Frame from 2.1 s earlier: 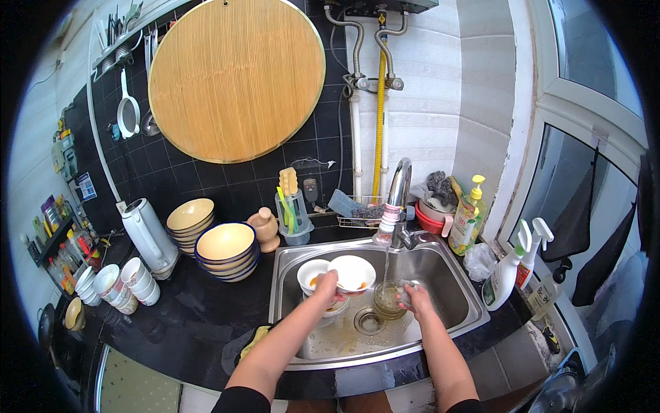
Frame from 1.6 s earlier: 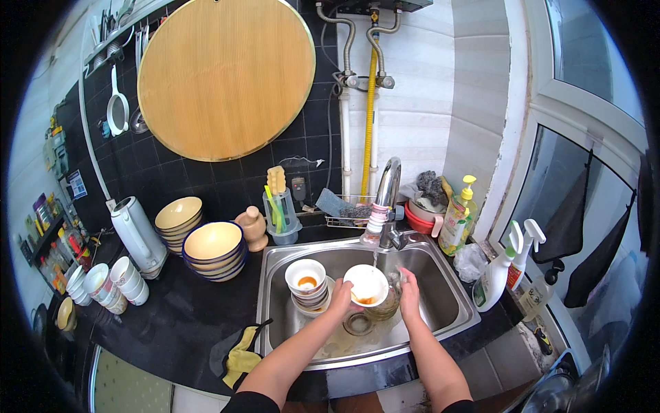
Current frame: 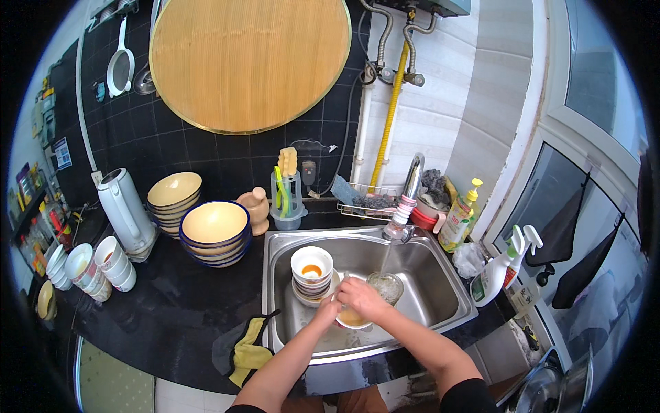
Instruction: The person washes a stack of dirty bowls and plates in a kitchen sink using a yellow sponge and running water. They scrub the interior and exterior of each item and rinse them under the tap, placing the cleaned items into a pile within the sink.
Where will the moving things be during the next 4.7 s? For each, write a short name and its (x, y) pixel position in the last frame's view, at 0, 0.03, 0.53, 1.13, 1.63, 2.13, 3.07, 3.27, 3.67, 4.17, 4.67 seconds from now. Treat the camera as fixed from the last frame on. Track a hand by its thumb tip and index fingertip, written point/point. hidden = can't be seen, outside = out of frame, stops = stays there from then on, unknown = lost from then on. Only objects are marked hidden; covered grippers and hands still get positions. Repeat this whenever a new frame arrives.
white bowl with red motif: (353, 314) (353, 313) (345, 298) (367, 295) (353, 306) (358, 291) (336, 333) (338, 335) (346, 333) stops
yellowish-gray dish sponge: (341, 291) (345, 287) (341, 299) (343, 297) (346, 296) (347, 304) (349, 312) (349, 313) (354, 310) (351, 308) (339, 267)
left hand: (341, 306)/(344, 293) (341, 306)/(345, 294) (332, 298)/(336, 291) (350, 295)/(356, 298) (350, 305)/(351, 298) (356, 304)/(358, 296) (318, 286)/(307, 293) (295, 275)/(281, 280) (297, 272)/(296, 276) (303, 266)/(298, 267) (307, 269)/(299, 269)
right hand: (349, 302)/(347, 297) (351, 301)/(349, 296) (339, 321)/(347, 307) (376, 274)/(365, 281) (352, 299)/(347, 290) (368, 280)/(353, 283) (345, 331)/(346, 331) (348, 333)/(351, 333) (356, 320)/(360, 317) (349, 316)/(354, 312) (331, 270)/(345, 265)

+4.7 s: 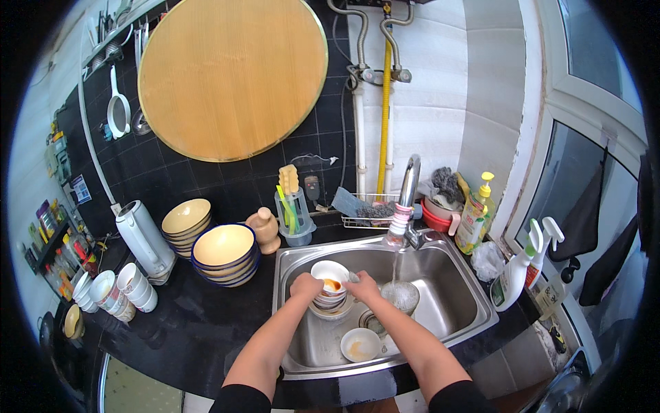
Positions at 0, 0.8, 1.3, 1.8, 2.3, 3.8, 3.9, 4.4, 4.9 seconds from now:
small white bowl with orange residue: (329, 278) (335, 275) (352, 295) (352, 310) (352, 307) (356, 312) (355, 307) (360, 296) (361, 323)
yellowish-gray dish sponge: (354, 279) (363, 274) (362, 286) (351, 312) (358, 307) (353, 301) (345, 302) hidden hidden
left hand: (319, 283)/(312, 283) (318, 276)/(318, 273) (341, 298)/(329, 284) (336, 300)/(340, 297) (337, 296)/(344, 295) (360, 316)/(363, 306) (356, 315)/(357, 303) (361, 314)/(364, 303) (370, 328)/(366, 328)
right hand: (345, 282)/(361, 275) (353, 279)/(360, 273) (363, 309)/(353, 299) (354, 324)/(359, 322) (364, 311)/(365, 306) (361, 312)/(354, 304) (351, 322)/(342, 312) (380, 292)/(362, 296) (373, 326)/(377, 329)

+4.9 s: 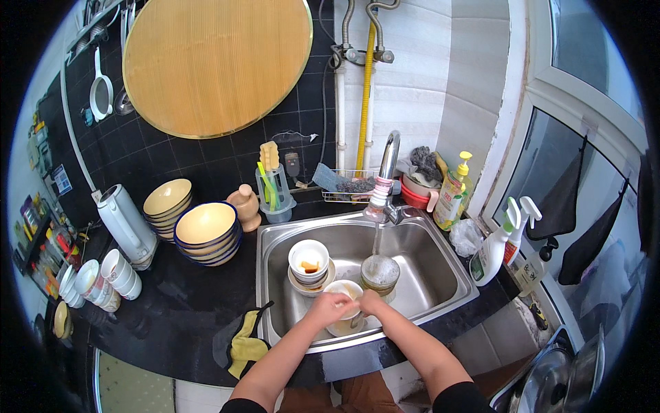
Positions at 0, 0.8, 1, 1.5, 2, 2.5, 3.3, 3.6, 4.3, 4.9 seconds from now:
small white bowl with orange residue: (343, 298) (340, 320) stops
small white bowl with brown sauce: (308, 258) (308, 259) (308, 260) (314, 255) (332, 267) (334, 281) (340, 279) (341, 282) (340, 282) (357, 285)
yellowish-gray dish sponge: hidden (340, 297) (336, 256) (336, 247) (351, 256) (317, 261) (330, 277) (338, 286) (336, 282) (332, 285)
left hand: (354, 303)/(350, 304) (292, 263)/(287, 259) (291, 265)/(286, 260) (301, 261)/(295, 259) (319, 263)/(319, 261) (318, 272)/(325, 272) (317, 270)/(325, 266) (316, 272)/(323, 269) (318, 271)/(326, 269) (342, 287)/(348, 282)
right hand: (355, 302)/(359, 306) (340, 287)/(351, 280) (326, 261)/(341, 256) (330, 252)/(336, 241) (344, 264)/(355, 251) (327, 272)/(322, 268) (336, 288)/(333, 279) (342, 310)/(345, 295) (340, 303)/(338, 284) (365, 261)/(353, 265)

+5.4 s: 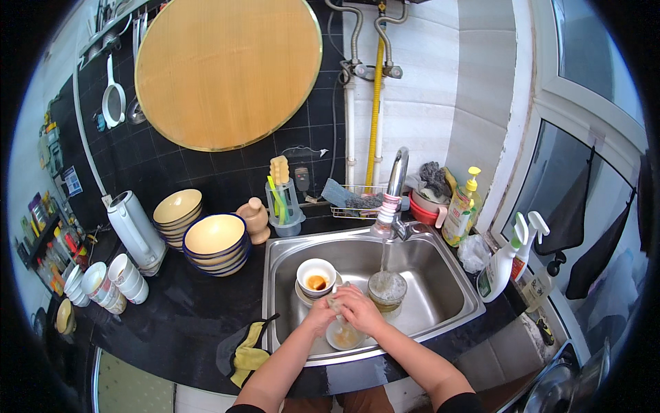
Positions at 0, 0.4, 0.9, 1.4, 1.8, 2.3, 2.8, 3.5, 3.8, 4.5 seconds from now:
small white bowl with brown sauce: (342, 307) (346, 298) (344, 315) (346, 330) stops
white bowl with red flower: (316, 277) (316, 277) (316, 277) (316, 277) (316, 276) (320, 273) (332, 274) (339, 290) (339, 291) (350, 301)
yellowish-gray dish sponge: (334, 300) (344, 304) (355, 306) (364, 309) (351, 287) (341, 270) (353, 265) (346, 278) (338, 294) (346, 279)
left hand: (344, 308)/(346, 295) (348, 314)/(349, 305) (342, 338)/(345, 333) (360, 341)/(353, 338) (304, 276)/(295, 270) (307, 278)/(302, 275) (318, 277)/(308, 263) (325, 291)/(321, 279) (322, 281)/(325, 280) (340, 287)/(345, 289)
right hand: (343, 305)/(339, 300) (359, 288)/(348, 294) (354, 298)/(361, 311) (367, 319)/(368, 307) (347, 294)/(359, 284) (337, 278)/(346, 272) (347, 270)/(358, 264) (347, 293)/(343, 289) (340, 307)/(337, 303) (351, 290)/(349, 288)

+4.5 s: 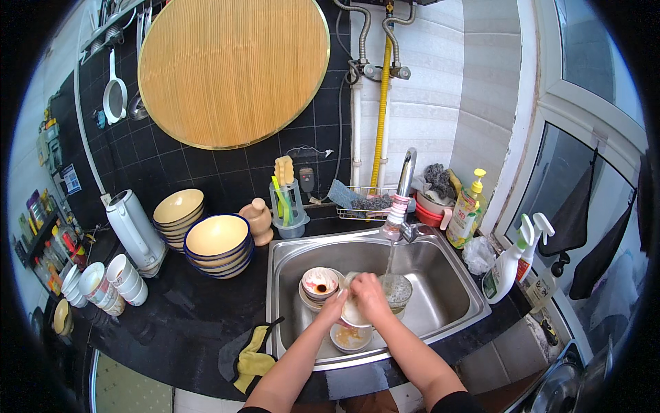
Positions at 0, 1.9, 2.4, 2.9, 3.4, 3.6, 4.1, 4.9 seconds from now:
white bowl with red flower: (356, 304) (361, 291) (324, 273) (350, 291) (350, 300) (348, 318) (353, 327) (352, 330)
yellowish-gray dish sponge: (352, 281) hidden (344, 272) (345, 280) (359, 285) (364, 286) (359, 290) (354, 289)
left hand: (345, 289)/(349, 291) (346, 289)/(355, 289) (325, 278)/(323, 267) (350, 305)/(353, 293) (348, 317)/(351, 310) (343, 335)/(342, 330) (345, 325)/(337, 323) (309, 288)/(310, 294)
right hand: (357, 293)/(355, 290) (373, 268)/(360, 275) (346, 295)/(341, 279) (351, 287)/(347, 279) (361, 282)/(357, 299) (362, 283)/(367, 293) (357, 286)/(364, 291) (351, 291)/(360, 288)

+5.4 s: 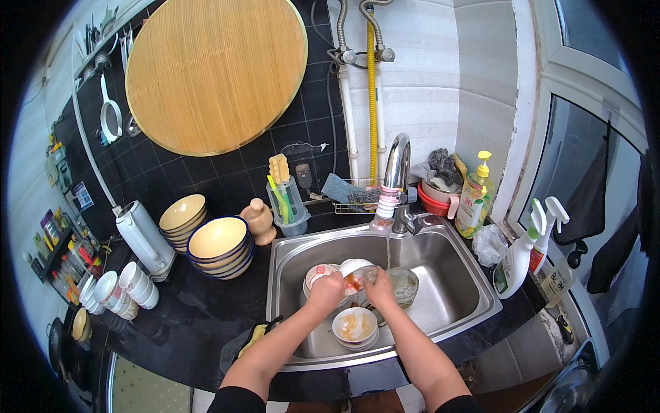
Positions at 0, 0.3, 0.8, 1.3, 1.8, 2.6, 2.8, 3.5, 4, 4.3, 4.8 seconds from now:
white bowl with red pattern inside: (356, 276) (351, 285) (350, 295) (351, 291) (349, 285) (357, 290) (350, 304) (356, 292) (362, 282) (365, 287) (359, 309)
yellowish-gray dish sponge: (368, 275) (363, 280) (356, 285) (344, 305) (346, 301) (347, 310) (355, 292) (348, 272) hidden hidden hidden
left hand: (341, 283)/(337, 282) (334, 287)/(329, 275) (333, 285)/(342, 286) (329, 282)/(340, 279) (325, 279)/(333, 275) (333, 278)/(349, 279) (340, 280)/(361, 287) (362, 304)/(364, 289) (362, 299)/(364, 287) (363, 310)/(363, 304) (356, 327)/(360, 325)
right hand: (366, 280)/(377, 268) (365, 283)/(369, 274) (359, 289)/(356, 280) (348, 306)/(348, 303) (350, 307)/(342, 297) (344, 322)/(352, 308) (344, 300)/(354, 297) (355, 285)/(351, 280) (385, 276)/(375, 277) (387, 270)/(371, 280) (379, 299)/(379, 302)

